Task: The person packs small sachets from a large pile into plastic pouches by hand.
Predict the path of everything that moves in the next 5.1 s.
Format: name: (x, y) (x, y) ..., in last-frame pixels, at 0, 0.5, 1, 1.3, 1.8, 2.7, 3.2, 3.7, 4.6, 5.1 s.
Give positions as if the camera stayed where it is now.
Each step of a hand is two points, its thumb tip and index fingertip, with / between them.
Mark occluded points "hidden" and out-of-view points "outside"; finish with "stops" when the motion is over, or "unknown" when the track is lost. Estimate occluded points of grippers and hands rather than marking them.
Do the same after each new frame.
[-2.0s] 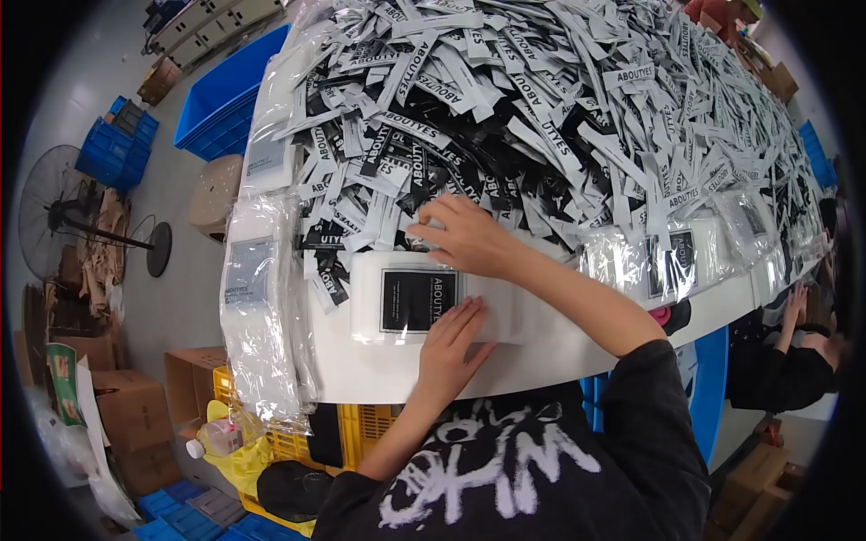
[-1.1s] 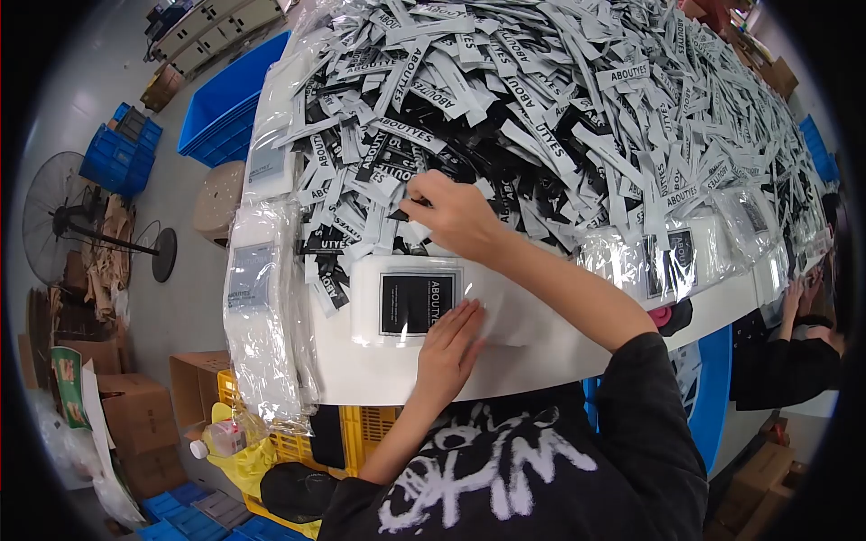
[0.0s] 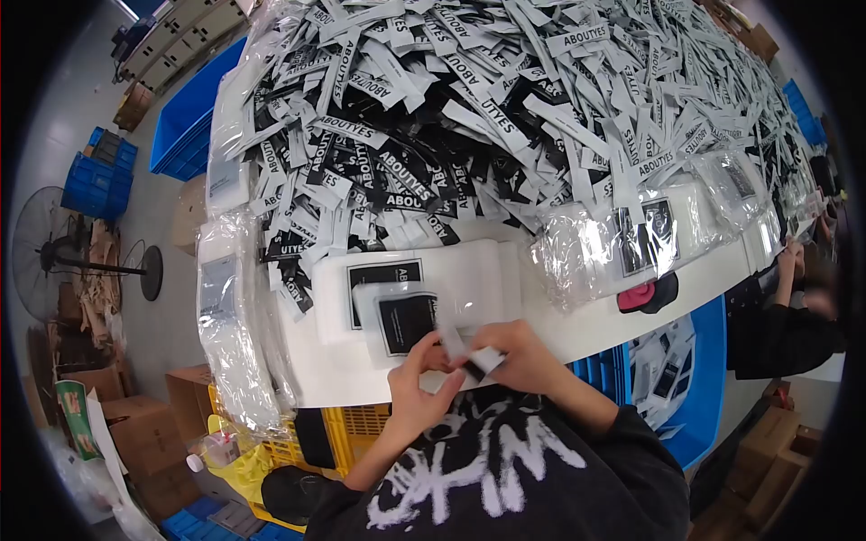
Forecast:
frosted pouch with black label: (419, 322) (406, 350) (423, 363) (444, 364) (445, 376) (467, 368) hidden hidden hidden hidden
black and white sachets: (480, 361) (441, 373) (517, 331) (507, 311) (489, 330) (471, 374) hidden hidden hidden hidden
frosted pouch with black label: (396, 276) (396, 276) (396, 276) (396, 276) (396, 276) (396, 276) (396, 276) (396, 276) (390, 293) (405, 299)
black and white sachets: hidden hidden hidden hidden hidden hidden hidden hidden (566, 311) (543, 337)
left hand: (459, 368)/(450, 339) (450, 362)/(440, 338) (468, 371)/(443, 332) (487, 376)/(458, 324) (422, 347)/(424, 344) (460, 347)/(460, 347) (458, 329)/(450, 297) (449, 333)/(441, 297) (417, 315)/(413, 298) (416, 324)/(415, 313)
right hand: (466, 366)/(469, 359) (442, 360)/(421, 316) (459, 357)/(457, 338) (492, 313)/(480, 318) (496, 315)/(506, 275) (481, 358)/(471, 348) (630, 222)/(622, 193) (629, 183)/(630, 170) (580, 225)/(591, 255) (520, 320)/(548, 304)

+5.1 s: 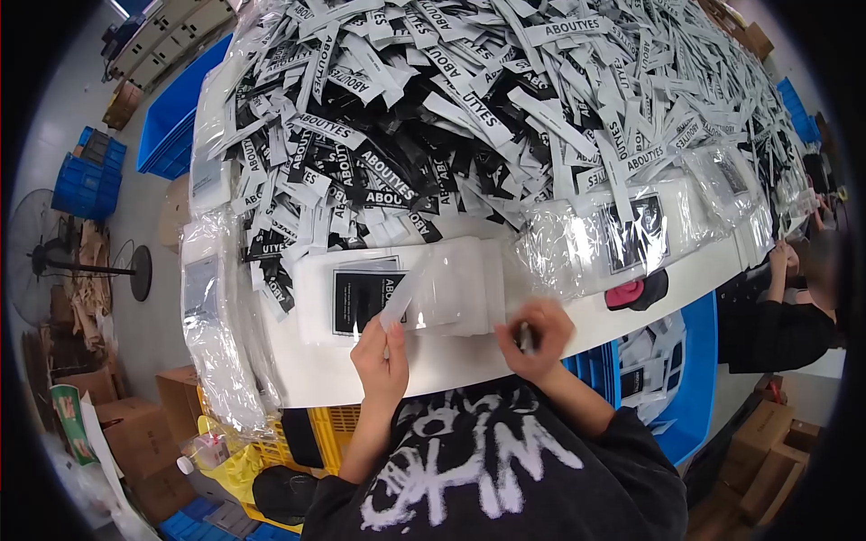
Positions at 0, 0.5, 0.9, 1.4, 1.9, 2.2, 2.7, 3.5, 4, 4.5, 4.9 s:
frosted pouch with black label: (386, 299) (391, 312) (393, 329) (387, 337) (413, 364) (419, 365) (416, 361) (425, 383) (434, 391) (465, 368) hidden
black and white sachets: (526, 337) (542, 326) (436, 386) (447, 377) (539, 347) (534, 337) (485, 328) (438, 378) (441, 391) (466, 374) hidden
left hand: (397, 324)/(396, 312) (423, 357)/(427, 333) (427, 363)/(424, 344) (421, 365)/(415, 355) (472, 382)/(451, 342) (468, 385)/(435, 327) (447, 372)/(389, 297) (407, 357)/(409, 353) (425, 371)/(427, 364) (459, 356)/(456, 350) (424, 343)/(423, 325)
right hand: (503, 319)/(531, 304) (498, 333)/(495, 343) (433, 374)/(434, 363) (449, 355)/(431, 321) (491, 337)/(497, 332) (512, 324)/(516, 330) (455, 339)/(445, 301) (473, 352)/(449, 355) (451, 366)/(443, 362) (483, 358)/(471, 346) (599, 348)/(588, 318)

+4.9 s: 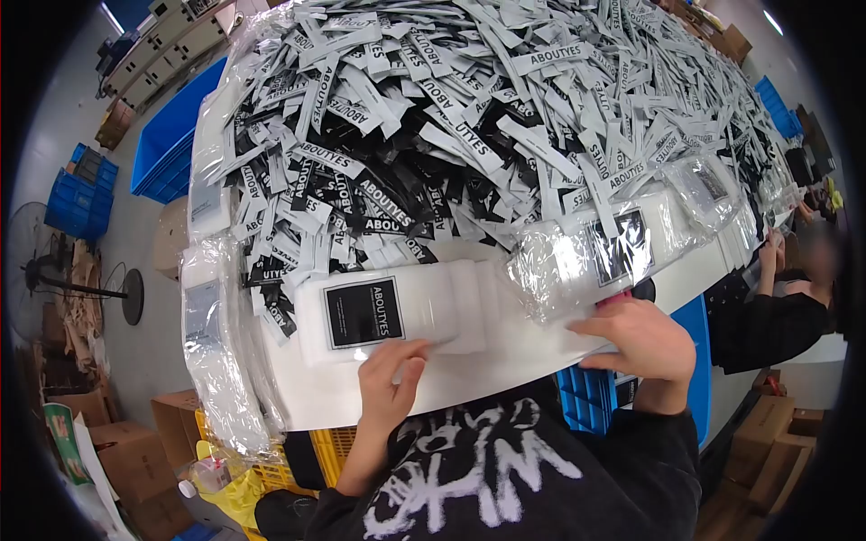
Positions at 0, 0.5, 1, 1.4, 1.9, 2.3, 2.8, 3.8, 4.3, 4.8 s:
frosted pouch with black label: (376, 310) (376, 310) (376, 310) (374, 312) (400, 329) (404, 356) (388, 336) (441, 384) (429, 400) (423, 395)
black and white sachets: hidden (449, 120) (383, 188) (508, 307) (505, 343) (448, 374) (420, 358) (481, 326) (460, 363) (449, 363)
left hand: (427, 361)/(425, 343) (446, 343)/(421, 307) (439, 345)/(422, 307) (418, 337)/(410, 309) (431, 378)/(440, 359) (438, 372)/(427, 348) (414, 367)/(410, 352) (482, 389)/(448, 352) (407, 372)/(410, 370) (400, 363)/(405, 358)
right hand: (592, 354)/(580, 328) (447, 143)/(443, 125) (390, 200)/(391, 180) (486, 302)/(488, 298) (480, 346)/(487, 347) (444, 376)/(441, 363) (440, 367)/(430, 327) (467, 336)/(458, 340) (475, 348)/(474, 339) (466, 345)/(463, 308)

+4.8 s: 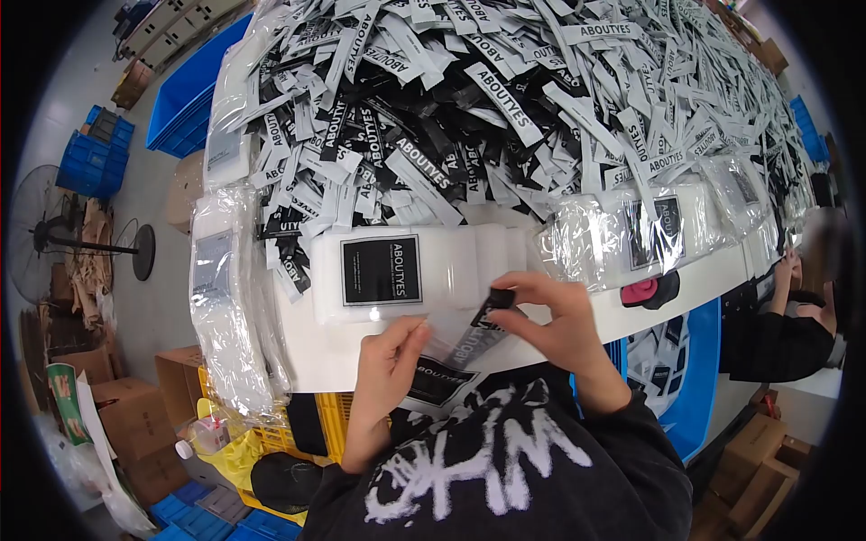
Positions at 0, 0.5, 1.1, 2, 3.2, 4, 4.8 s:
frosted pouch with black label: (444, 365) (467, 377) (491, 355) hidden hidden hidden hidden
black and white sachets: (478, 333) (471, 377) (494, 361) hidden hidden hidden hidden
frosted pouch with black label: (392, 270) (392, 270) (392, 270) (387, 280) (395, 281) (407, 305) (443, 364)
black and white sachets: hidden hidden hidden (641, 165) (562, 322) (462, 348) (514, 331)
left hand: (423, 329)/(428, 323) (465, 350)/(466, 344) (476, 344)/(478, 341) (452, 322)/(442, 288) (449, 320)/(439, 313) (448, 351)/(438, 356) (477, 387)/(462, 367)
right hand: (497, 314)/(498, 274) (480, 357)/(472, 346) (507, 345)/(496, 334) (626, 174)/(628, 156) (540, 301)/(539, 310) (449, 366)/(437, 319) (479, 350)/(469, 331)

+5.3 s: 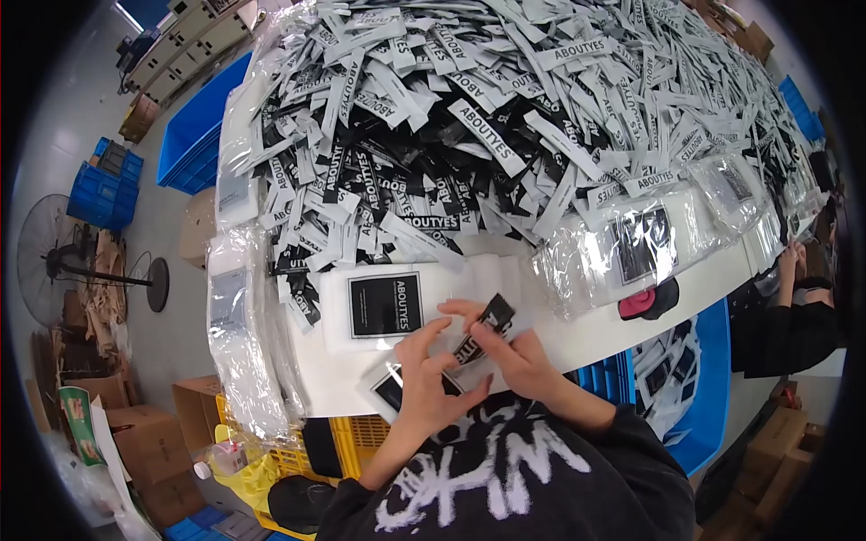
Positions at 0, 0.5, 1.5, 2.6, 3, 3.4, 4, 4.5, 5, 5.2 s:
frosted pouch with black label: (424, 380) (442, 394) (445, 380) hidden hidden hidden hidden hidden hidden hidden
black and white sachets: (484, 331) (485, 349) (448, 384) hidden hidden hidden hidden hidden hidden hidden
frosted pouch with black label: (398, 303) (398, 303) (398, 303) (398, 303) (380, 317) (398, 314) (404, 335) (391, 327) (366, 331) (390, 374)
black and white sachets: hidden hidden hidden (402, 215) (548, 313) (569, 346) (454, 384) (458, 354) (454, 371) (503, 340)
left hand: (484, 378)/(455, 357) (434, 372)/(426, 345) (433, 345)/(440, 344) (456, 343)/(431, 311) (440, 351)/(425, 317) (425, 356)/(421, 335) (441, 365)/(436, 340) (420, 360)/(424, 346) (417, 354)/(393, 333) (473, 409)/(448, 357)
right hand: (479, 327)/(461, 329) (465, 361)/(454, 337) (470, 354)/(462, 347) (411, 227)/(407, 197) (523, 301)/(522, 296) (526, 337)/(529, 345) (451, 385)/(443, 371) (447, 365)/(438, 336) (447, 356)/(435, 325) (461, 370)/(444, 340)

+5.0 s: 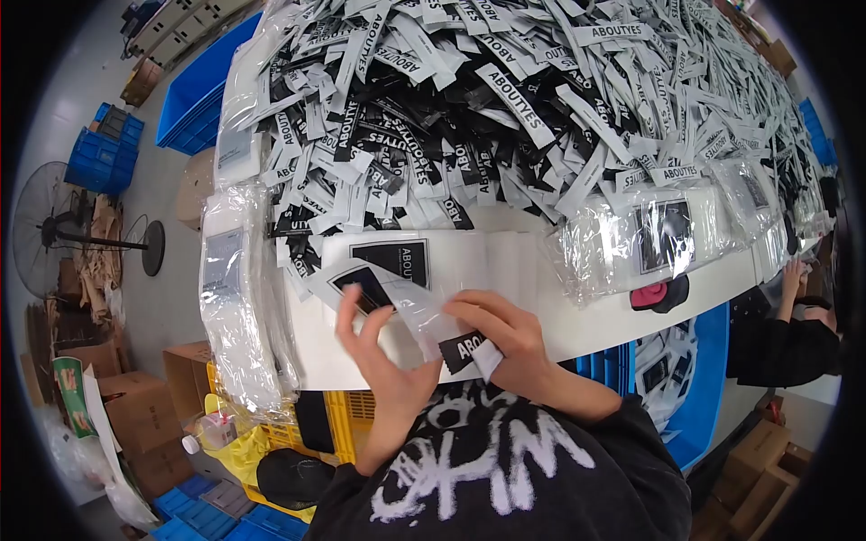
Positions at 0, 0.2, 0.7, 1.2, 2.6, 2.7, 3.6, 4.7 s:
frosted pouch with black label: (392, 306) (425, 361) (435, 354) (437, 360) hidden hidden hidden hidden
black and white sachets: (470, 352) (524, 321) (491, 313) (446, 353) hidden hidden hidden hidden
frosted pouch with black label: (403, 265) (403, 265) (403, 265) (403, 265) (403, 265) (403, 265) (405, 281) (420, 326)
black and white sachets: hidden hidden hidden hidden hidden hidden (605, 282) (507, 316)
left hand: (428, 330)/(405, 305) (485, 393)/(467, 336) (482, 372)/(433, 302) (418, 343)/(421, 336) (459, 331)/(453, 301) (472, 324)/(466, 285) (427, 298)/(423, 302) (475, 354)/(472, 365)
right hand: (462, 334)/(454, 300) (477, 350)/(461, 317) (462, 330)/(449, 313) (482, 344)/(471, 336) (618, 355)/(613, 326) (608, 312)/(596, 276) (559, 263)/(585, 254) (473, 350)/(462, 324)

